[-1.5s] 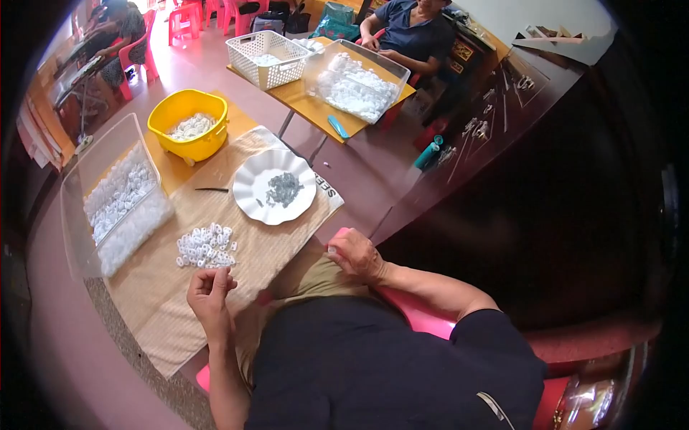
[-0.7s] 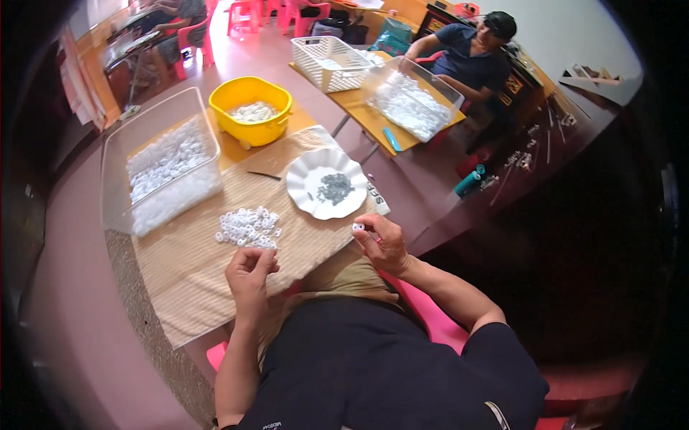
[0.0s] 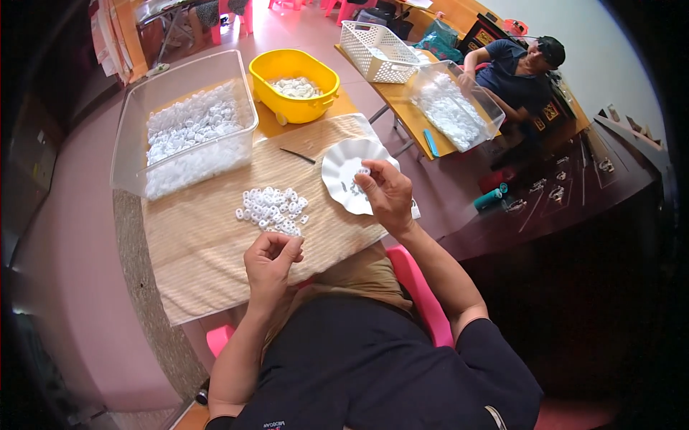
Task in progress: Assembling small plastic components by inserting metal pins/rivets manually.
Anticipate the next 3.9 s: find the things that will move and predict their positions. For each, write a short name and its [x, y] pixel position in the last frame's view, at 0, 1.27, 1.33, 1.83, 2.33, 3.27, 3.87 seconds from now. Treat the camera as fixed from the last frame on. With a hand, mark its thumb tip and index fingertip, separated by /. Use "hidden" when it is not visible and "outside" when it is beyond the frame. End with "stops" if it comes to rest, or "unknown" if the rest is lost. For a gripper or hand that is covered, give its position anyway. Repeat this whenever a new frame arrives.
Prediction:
white plastic cord lock: [363, 171] [340, 108] [339, 105] [340, 99] [341, 93] [340, 73] hidden
right hand: [357, 178]/[363, 167] [337, 113]/[341, 102] [336, 110]/[340, 99] [335, 103]/[344, 96] [339, 96]/[343, 86] [335, 77]/[344, 69] [327, 98]/[329, 88]

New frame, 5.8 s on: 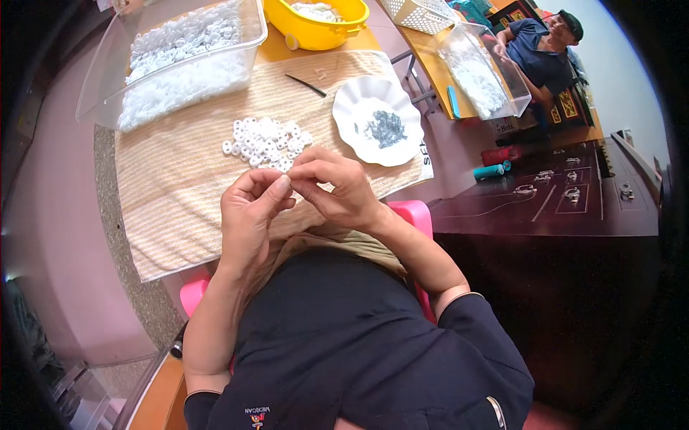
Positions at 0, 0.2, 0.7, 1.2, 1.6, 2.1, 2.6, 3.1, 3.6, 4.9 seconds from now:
small metal spring: hidden hidden hidden hidden hidden hidden hidden [377, 129] [327, 182] [318, 191]
left hand: [283, 177]/[283, 174] [288, 182]/[285, 178] [290, 183]/[288, 175] stops
right hand: [296, 183]/[296, 174] [302, 191]/[301, 183] [379, 126]/[377, 116] [378, 127]/[365, 123] [375, 126]/[368, 125] [378, 127]/[367, 117] [379, 128]/[376, 114] [380, 133]/[381, 124] [335, 177]/[334, 167] [325, 190]/[322, 192]

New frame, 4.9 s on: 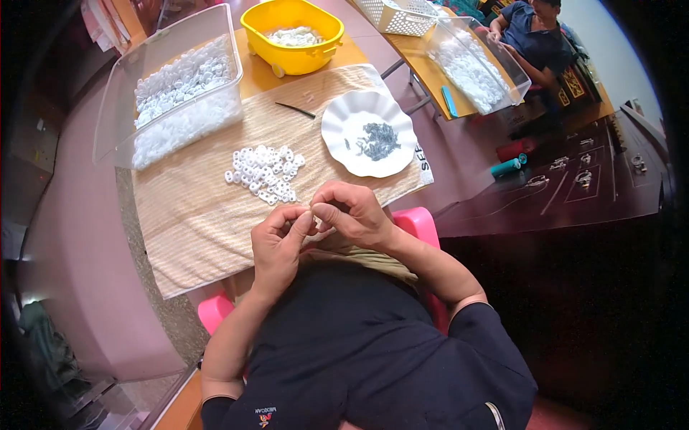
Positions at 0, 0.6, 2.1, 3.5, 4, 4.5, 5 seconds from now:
small metal spring: [311, 210] hidden [342, 194] [337, 198] [333, 198] hidden hidden
left hand: [308, 216]/[313, 213] [328, 188]/[327, 189] [330, 199]/[331, 190] unknown
right hand: [317, 208]/[316, 210] [358, 188]/[354, 185] [349, 193]/[345, 194] [341, 201]/[338, 201] [339, 198]/[335, 205] [341, 196]/[333, 201] [333, 193]/[328, 195]

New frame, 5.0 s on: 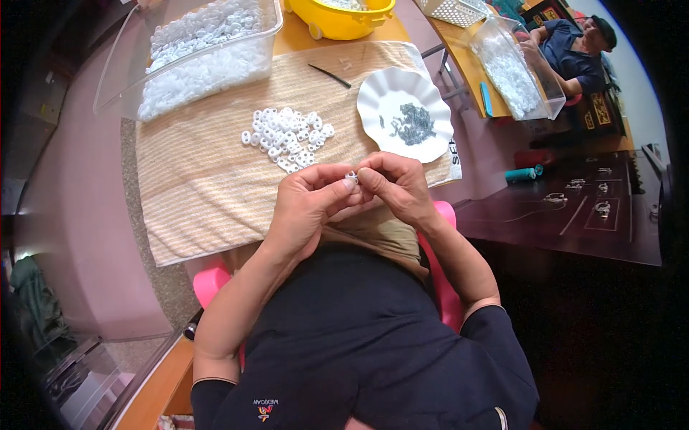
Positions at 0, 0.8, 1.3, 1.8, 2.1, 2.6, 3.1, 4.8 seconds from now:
small white plastic insert: [351, 177] [323, 178] [320, 178] [316, 175] [312, 171] [309, 170] [310, 169] [315, 168]
white two-hole plastic shell: hidden hidden [324, 139] [327, 136] [323, 148] [328, 153] [333, 158] [328, 161]
left hand: [349, 180]/[355, 170] [320, 181]/[321, 171] [318, 181]/[319, 172] [314, 180]/[315, 170] [310, 178]/[308, 166] [307, 176]/[306, 165] [304, 174]/[303, 165] [303, 169]/[304, 162]
right hand: [363, 172]/[356, 173] [337, 133]/[340, 128] [337, 142]/[336, 134] [336, 140]/[333, 131] [331, 151]/[332, 144] [337, 158]/[339, 151] [338, 161]/[342, 155] [336, 167]/[328, 151]

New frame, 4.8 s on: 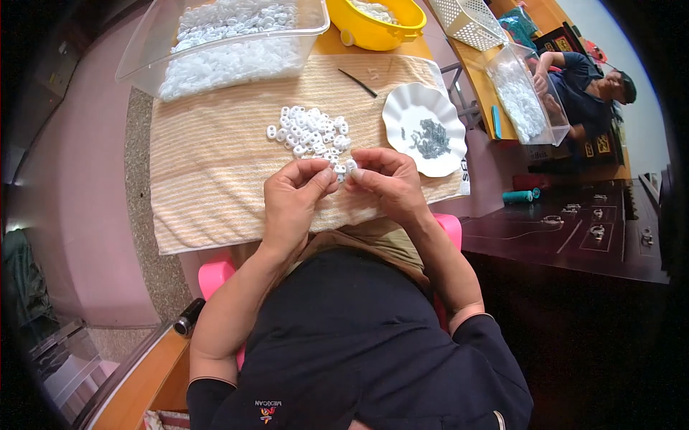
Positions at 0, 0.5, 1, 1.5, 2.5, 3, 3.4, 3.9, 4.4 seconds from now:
left hand: [328, 170]/[328, 163] [335, 177]/[331, 172] [338, 179]/[334, 172] stops

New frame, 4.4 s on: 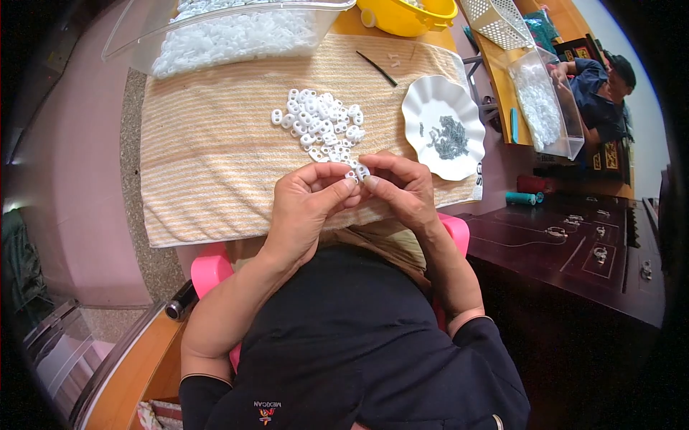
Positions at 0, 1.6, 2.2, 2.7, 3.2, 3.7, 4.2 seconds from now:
small white plastic insert: [351, 176] [357, 180] [358, 182] [361, 187] [359, 187] hidden hidden
white two-hole plastic shell: [362, 172] [364, 178] [365, 181] [368, 186] [366, 186] [366, 192] [367, 194]
left hand: [350, 179]/[352, 171] [354, 185]/[356, 173] [353, 184]/[357, 173] [354, 189]/[359, 181] [355, 186]/[357, 180] [359, 193]/[352, 190] [362, 196]/[355, 196]
right hand: [370, 182]/[360, 160] [372, 187]/[360, 167] [375, 189]/[362, 170] [376, 194]/[365, 175] [373, 196]/[361, 175] [374, 202]/[362, 177] [372, 205]/[361, 183]

